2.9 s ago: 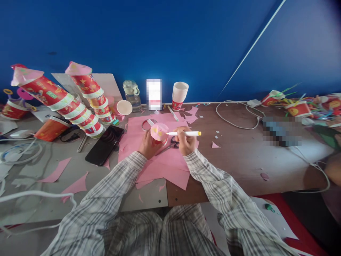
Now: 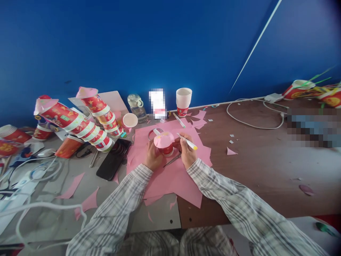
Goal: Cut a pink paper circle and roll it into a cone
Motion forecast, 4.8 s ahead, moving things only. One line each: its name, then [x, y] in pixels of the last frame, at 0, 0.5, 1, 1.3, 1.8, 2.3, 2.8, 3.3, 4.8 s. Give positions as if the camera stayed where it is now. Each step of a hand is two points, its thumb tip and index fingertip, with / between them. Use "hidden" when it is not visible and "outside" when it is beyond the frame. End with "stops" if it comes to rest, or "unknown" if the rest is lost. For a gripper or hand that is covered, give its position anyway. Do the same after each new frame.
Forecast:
white marker with yellow end: [188, 142] [186, 146] [195, 144] [191, 148] [188, 145] [185, 149] stops
right hand: [180, 136]/[177, 136] [179, 139]/[177, 138] [190, 138]/[182, 140] [183, 143]/[178, 146] [180, 140]/[178, 146] [177, 144]/[175, 148] [179, 142]/[177, 147] [176, 147]/[174, 149] [178, 146]/[177, 147]

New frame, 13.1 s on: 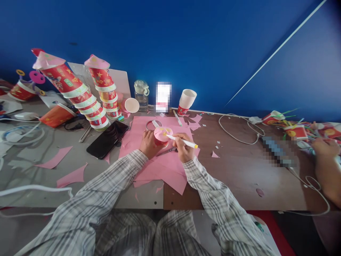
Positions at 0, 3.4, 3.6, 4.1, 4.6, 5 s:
red paper cup with pink cone top: [163, 136] [59, 131] stops
white marker with yellow end: [182, 141] [177, 136] stops
left hand: [167, 144]/[162, 133] [92, 133]/[90, 130] unknown
right hand: [172, 136]/[171, 139] [171, 136]/[172, 130] stops

